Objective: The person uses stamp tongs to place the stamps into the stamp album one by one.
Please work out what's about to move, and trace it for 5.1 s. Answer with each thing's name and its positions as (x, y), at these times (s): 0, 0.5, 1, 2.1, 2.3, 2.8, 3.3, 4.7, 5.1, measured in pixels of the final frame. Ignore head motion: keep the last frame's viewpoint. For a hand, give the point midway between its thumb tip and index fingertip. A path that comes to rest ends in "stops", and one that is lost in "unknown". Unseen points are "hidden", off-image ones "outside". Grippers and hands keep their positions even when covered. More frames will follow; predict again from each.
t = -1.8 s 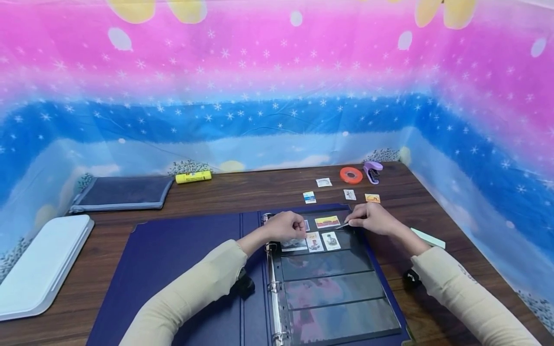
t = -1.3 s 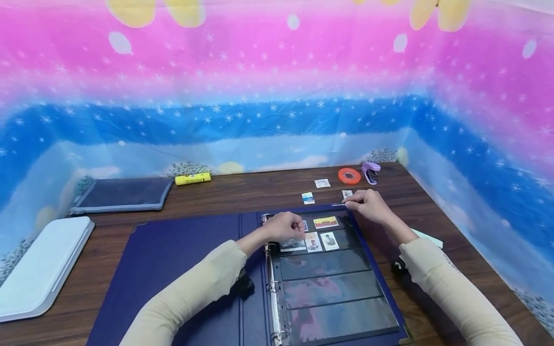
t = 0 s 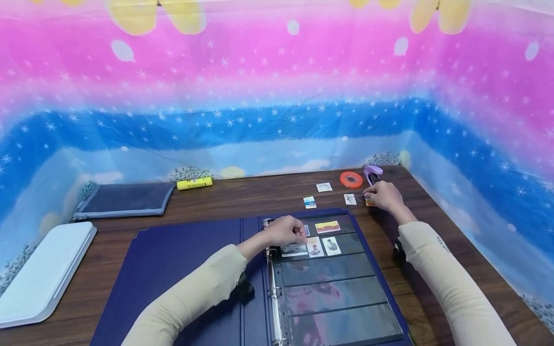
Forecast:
metal stamp tongs: (362, 195) (361, 186) (352, 213) (356, 230) (355, 229) (355, 229) (356, 230) (390, 200) (387, 201)
white upright stamp with brown picture: (350, 199) (347, 192) (339, 222) (345, 239) stops
left hand: (299, 238) (299, 237) (299, 238) (299, 237) (300, 237) (318, 230) (323, 235) (293, 264) (292, 268)
right hand: (356, 192) (355, 184) (346, 209) (350, 224) (349, 222) (349, 223) (350, 224) (383, 196) (380, 196)

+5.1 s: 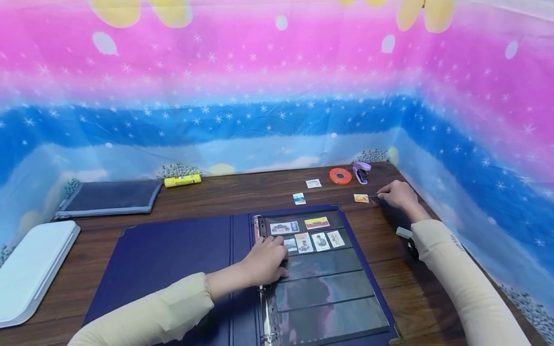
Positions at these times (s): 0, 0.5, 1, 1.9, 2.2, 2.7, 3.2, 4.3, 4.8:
metal stamp tongs: (375, 197) (376, 187) (337, 205) (314, 246) (311, 249) (309, 256) (309, 254) (313, 193) (312, 189)
orange and yellow stamp: (361, 198) (361, 189) (320, 210) (298, 256) (295, 260) (294, 267) stops
left hand: (281, 265) (281, 264) (280, 259) stops
right hand: (368, 192) (370, 185) (333, 202) (310, 240) (307, 243) (305, 249) (305, 247) (307, 190) (306, 186)

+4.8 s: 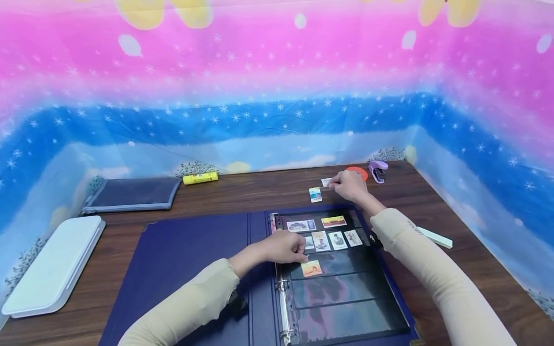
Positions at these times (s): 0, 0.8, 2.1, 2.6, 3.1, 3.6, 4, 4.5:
metal stamp tongs: (327, 188) (336, 219) (341, 236) (342, 248) (341, 248) (344, 251) (344, 206) (346, 178)
blue and white stamp: (315, 194) (319, 222) (329, 245) (333, 258) (332, 261) stops
left hand: (295, 254) (299, 258) (308, 254) (309, 253) (310, 252) (308, 253) (312, 255) (315, 256)
right hand: (321, 185) (332, 217) (337, 229) (339, 241) (336, 241) (338, 242) (338, 204) (338, 176)

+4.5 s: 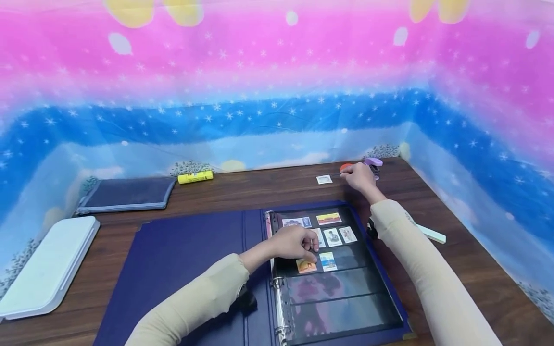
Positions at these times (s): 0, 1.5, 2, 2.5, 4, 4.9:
metal stamp tongs: (340, 176) (335, 180) (333, 180) (344, 185) (361, 241) (364, 225)
white wide stamp with grey picture: (324, 179) (321, 183) (317, 183) (327, 190) (349, 252) (349, 256)
left hand: (309, 253) (308, 253) (316, 250) (326, 247) stops
right hand: (333, 173) (330, 178) (329, 177) (340, 182) (356, 233) (358, 219)

